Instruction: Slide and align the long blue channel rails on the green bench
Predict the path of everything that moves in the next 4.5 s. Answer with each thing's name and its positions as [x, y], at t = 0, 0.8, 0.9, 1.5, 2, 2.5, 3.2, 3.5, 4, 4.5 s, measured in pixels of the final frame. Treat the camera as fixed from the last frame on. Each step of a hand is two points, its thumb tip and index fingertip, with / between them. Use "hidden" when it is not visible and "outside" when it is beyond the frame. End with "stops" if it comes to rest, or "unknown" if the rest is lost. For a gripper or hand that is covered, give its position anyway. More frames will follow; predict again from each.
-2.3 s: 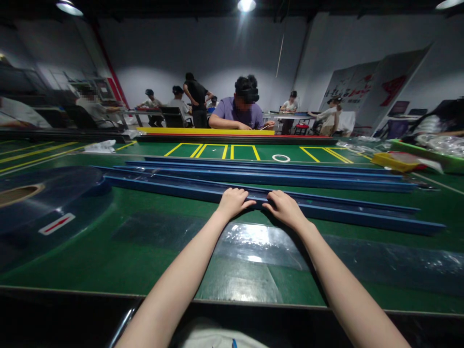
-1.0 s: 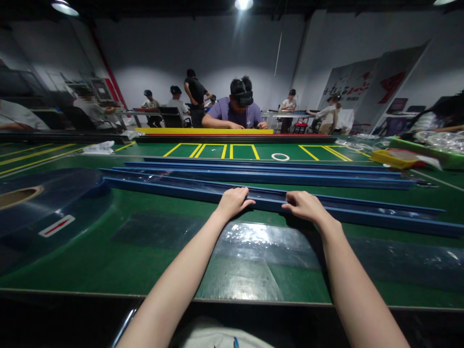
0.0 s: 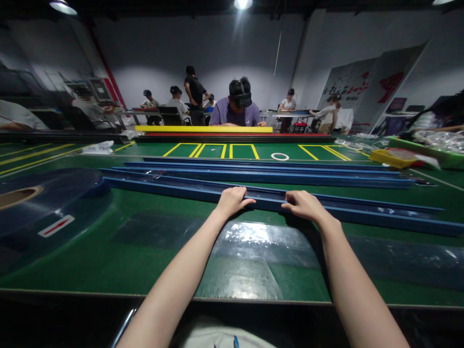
right hand: [283, 205]/[288, 206] [271, 203]/[279, 205] [268, 202]/[276, 204] [265, 201]/[271, 203] [277, 202]/[285, 206] stops

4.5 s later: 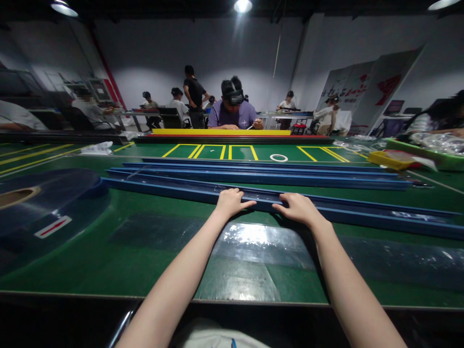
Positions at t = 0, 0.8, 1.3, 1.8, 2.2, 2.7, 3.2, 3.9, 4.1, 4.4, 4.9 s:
right hand: [273, 205]/[281, 207] [267, 204]/[268, 205] [268, 204]/[270, 205] [284, 205]/[287, 207] [281, 205]/[285, 206] [271, 204]/[271, 203] [271, 203]/[273, 203] [270, 203]/[273, 204] [271, 204]/[274, 204] [273, 203]/[274, 204] [284, 204]/[287, 207]

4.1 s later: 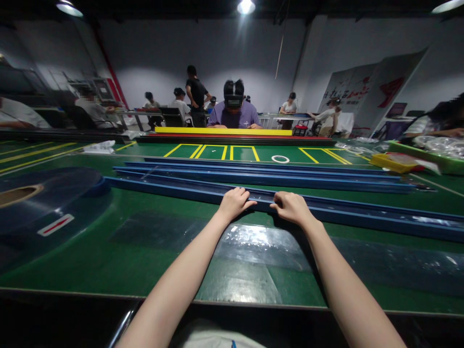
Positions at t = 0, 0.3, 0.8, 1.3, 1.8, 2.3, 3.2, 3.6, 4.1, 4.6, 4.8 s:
right hand: [272, 205]/[275, 205] [274, 205]/[276, 206] [285, 206]/[289, 208] [284, 206]/[287, 207] [283, 206]/[285, 206] [283, 206]/[284, 206] [270, 208]/[272, 204] [263, 209]/[262, 202] [258, 208]/[258, 201] [267, 207]/[267, 201] [269, 206]/[269, 201]

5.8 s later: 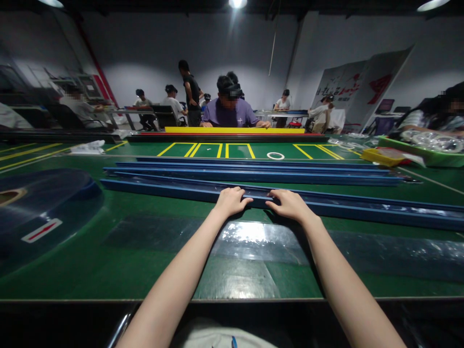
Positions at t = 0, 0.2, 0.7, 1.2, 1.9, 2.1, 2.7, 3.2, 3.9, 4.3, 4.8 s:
long blue channel rail: [283, 201] [283, 201] [283, 201] [284, 201] [288, 201] [292, 201] stops
left hand: [252, 199]/[244, 197] [252, 199]/[244, 195] [253, 199]/[239, 195] [247, 197]/[230, 195] [243, 201]/[231, 196] stops
right hand: [267, 202]/[267, 198] [267, 203]/[267, 199] [262, 203]/[262, 199] [262, 201]/[262, 201] [271, 202]/[272, 203] [279, 203]/[280, 204] [260, 206]/[263, 202] stops

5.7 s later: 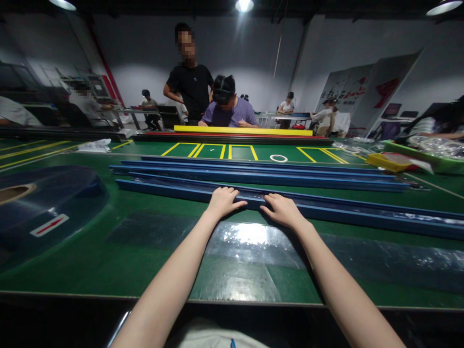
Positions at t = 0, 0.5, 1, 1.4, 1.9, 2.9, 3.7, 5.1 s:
long blue channel rail: [295, 205] [295, 205] [295, 205] [295, 205] [297, 205] [310, 206] stops
right hand: [262, 206]/[264, 204] [262, 206]/[264, 203] [261, 206]/[264, 204] [261, 206]/[264, 204] [258, 203]/[258, 203] [274, 204]/[279, 206] [264, 204]/[265, 204] [275, 206]/[277, 208]

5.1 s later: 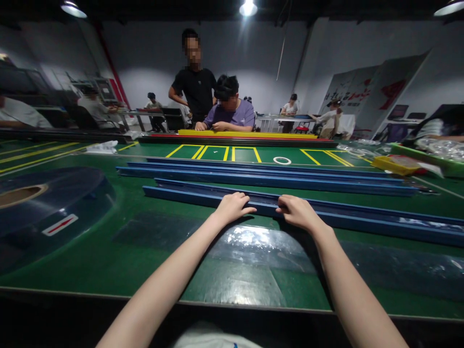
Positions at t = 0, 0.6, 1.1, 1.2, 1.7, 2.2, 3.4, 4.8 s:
right hand: [279, 209]/[281, 211] [279, 209]/[280, 211] [275, 210]/[278, 210] [273, 209]/[277, 209] [267, 212]/[269, 208] stops

